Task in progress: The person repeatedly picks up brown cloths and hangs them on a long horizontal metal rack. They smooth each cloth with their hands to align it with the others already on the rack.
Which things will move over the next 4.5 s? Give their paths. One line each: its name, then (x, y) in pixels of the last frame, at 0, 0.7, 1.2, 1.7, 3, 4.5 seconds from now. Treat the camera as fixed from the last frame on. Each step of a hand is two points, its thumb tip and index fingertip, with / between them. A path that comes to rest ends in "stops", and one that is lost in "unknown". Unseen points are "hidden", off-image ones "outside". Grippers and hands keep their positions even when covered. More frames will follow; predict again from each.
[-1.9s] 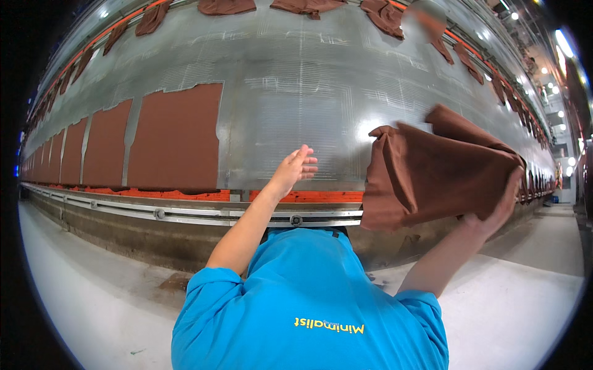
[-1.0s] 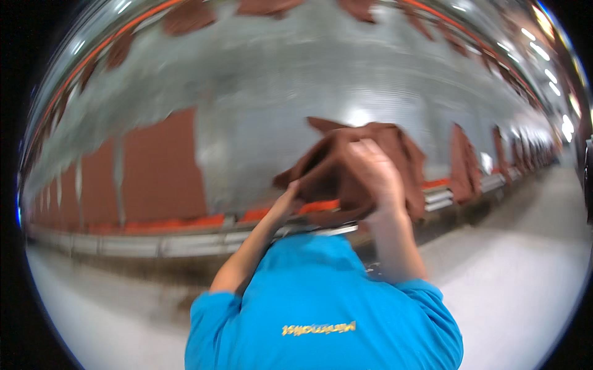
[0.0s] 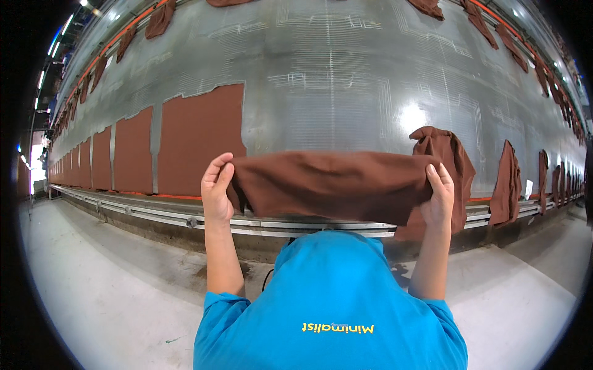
brown cloth panel: (329, 185) (330, 122) (328, 134) (328, 143) (335, 142) (335, 138)
left hand: (226, 163)/(227, 152) (244, 157)/(241, 145) (256, 183)/(254, 173) (259, 193)/(259, 184) (350, 92)/(349, 87) (354, 84)/(348, 83)
right hand: (433, 164)/(428, 158) (413, 140)/(408, 139) (403, 164)/(398, 165) (402, 174)/(397, 175) (385, 99)/(387, 104) (353, 118)/(361, 97)

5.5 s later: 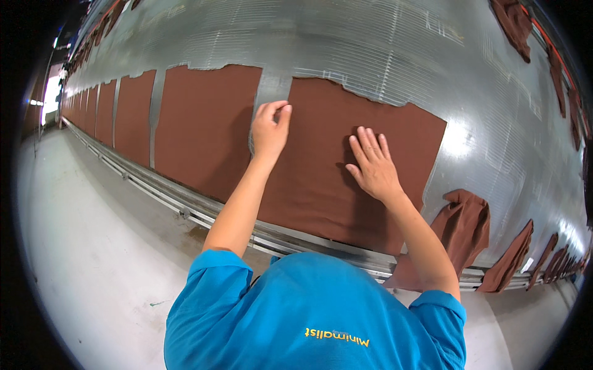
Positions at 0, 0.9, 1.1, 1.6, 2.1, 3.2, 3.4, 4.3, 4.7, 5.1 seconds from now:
brown cloth panel: (343, 166) (341, 165) (341, 165) (353, 166) (353, 166) (350, 164) (348, 166) (353, 162) (349, 172) (363, 188)
left hand: (289, 108)/(286, 104) (304, 74)/(296, 74) (304, 73)/(295, 69) (360, 146)/(355, 107) (391, 166)/(392, 126) (342, 200)/(370, 179) (320, 149)/(343, 123) (264, 192)/(254, 184) (253, 191)/(250, 191) (312, 179)/(306, 153)
right hand: (348, 166)/(353, 137) (310, 107)/(316, 77) (311, 116)/(322, 86) (395, 214)/(411, 197) (395, 210)/(409, 196) (428, 202)/(432, 196) (426, 200)/(430, 195) (396, 232)/(398, 235) (404, 238)/(400, 241) (401, 254)/(403, 252)

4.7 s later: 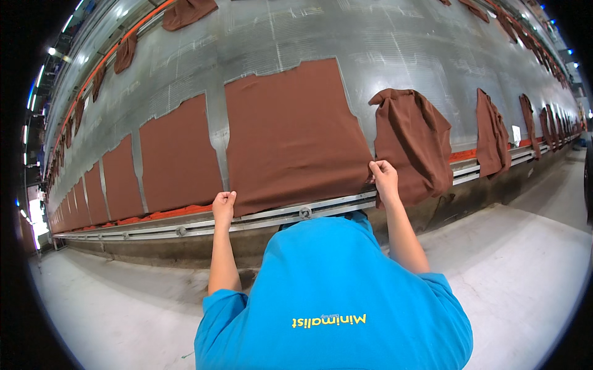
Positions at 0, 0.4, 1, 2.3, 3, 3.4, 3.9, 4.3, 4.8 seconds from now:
brown cloth panel: (295, 137) (297, 124) (294, 129) (289, 136) (291, 135) (295, 130) (291, 132) (293, 125) (293, 125)
left hand: (233, 192)/(230, 196) (268, 151)/(255, 135) (344, 148)/(347, 123) (237, 206)/(235, 209) (248, 197)/(246, 205) (243, 194)/(239, 194) (234, 158)/(232, 160) (248, 158)/(235, 147) (259, 169)/(244, 154)
right hand: (370, 162)/(370, 168) (361, 157)/(364, 158) (362, 173)/(363, 172) (265, 114)/(263, 91) (249, 117)/(243, 95) (259, 197)/(244, 176) (292, 97)/(291, 75) (285, 195)/(275, 176) (446, 182)/(451, 183)

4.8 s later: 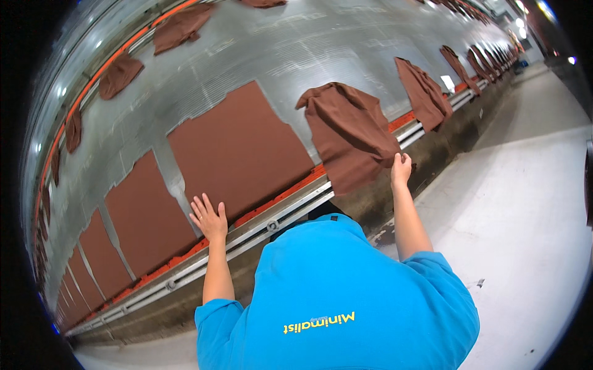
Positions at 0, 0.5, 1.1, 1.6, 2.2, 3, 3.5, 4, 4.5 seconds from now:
brown cloth panel: (350, 134) (354, 136) (498, 163) (463, 174) (429, 184) (503, 146) (523, 129) (482, 96) (415, 56)
left hand: (219, 205)/(201, 195) (319, 171)/(309, 175) (477, 149)/(474, 148) (353, 91)/(350, 90) (335, 79)/(333, 79) (474, 168)/(475, 160) (462, 137)/(457, 135) (441, 127)/(438, 122) (335, 78)/(339, 73)
right hand: (393, 150)/(400, 150) (389, 150)/(383, 153) (497, 176)/(491, 171) (426, 223)/(424, 225) (440, 206)/(438, 210) (507, 156)/(498, 153) (525, 130)/(515, 124) (520, 86)/(509, 72) (461, 26)/(451, 21)

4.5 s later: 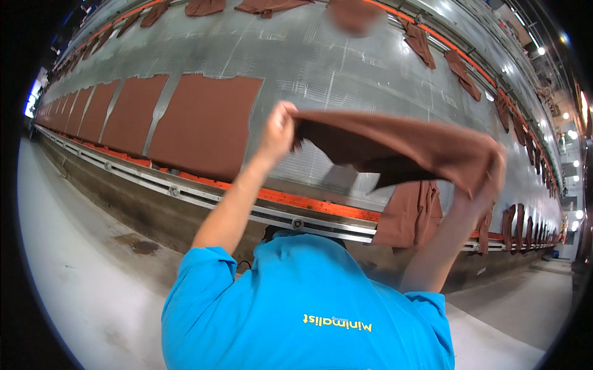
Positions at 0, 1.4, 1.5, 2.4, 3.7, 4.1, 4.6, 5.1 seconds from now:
brown cloth panel: (398, 150) (312, 150) (313, 149) (313, 151) (326, 149) (328, 147) (325, 147) (323, 147)
left hand: (294, 116)/(302, 114) (265, 124)/(258, 125) (264, 122)/(260, 122) (263, 116)/(263, 113) (346, 106)/(343, 104) (347, 105)/(342, 104) (346, 104)/(343, 105) (344, 96)/(342, 91)
right hand: (498, 152)/(489, 138) (365, 145)/(369, 149) (366, 138)/(367, 145) (369, 146)/(365, 150) (371, 121)/(371, 125) (373, 120)/(372, 124) (354, 125)/(358, 120) (352, 124)/(362, 109)

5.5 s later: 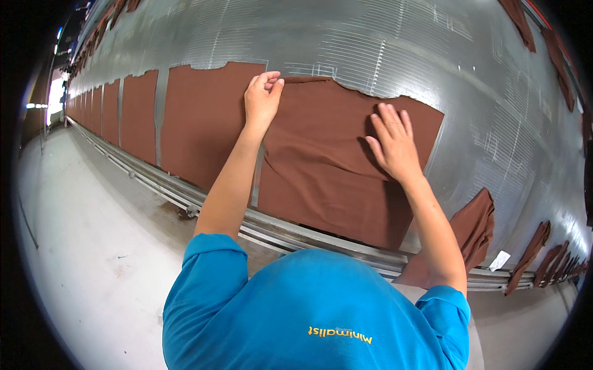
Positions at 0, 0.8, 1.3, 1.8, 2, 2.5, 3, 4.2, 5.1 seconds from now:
brown cloth panel: (341, 162) (339, 164) (337, 160) (341, 157) (341, 157) (347, 157) (337, 190) (342, 166) (341, 169)
left hand: (282, 80)/(279, 73) (291, 73)/(286, 67) (290, 76)/(286, 65) (282, 76)/(278, 67) (261, 117)/(260, 108) (268, 178)/(265, 179) (248, 190)/(249, 185) (338, 139)/(317, 104) (384, 150)/(392, 112)
right hand: (370, 137)/(376, 115) (307, 120)/(306, 94) (294, 110)/(300, 77) (314, 101)/(331, 71) (406, 151)/(423, 132) (399, 220)/(402, 225) (407, 251)/(403, 252) (398, 244)/(396, 254) (396, 247)/(395, 257)

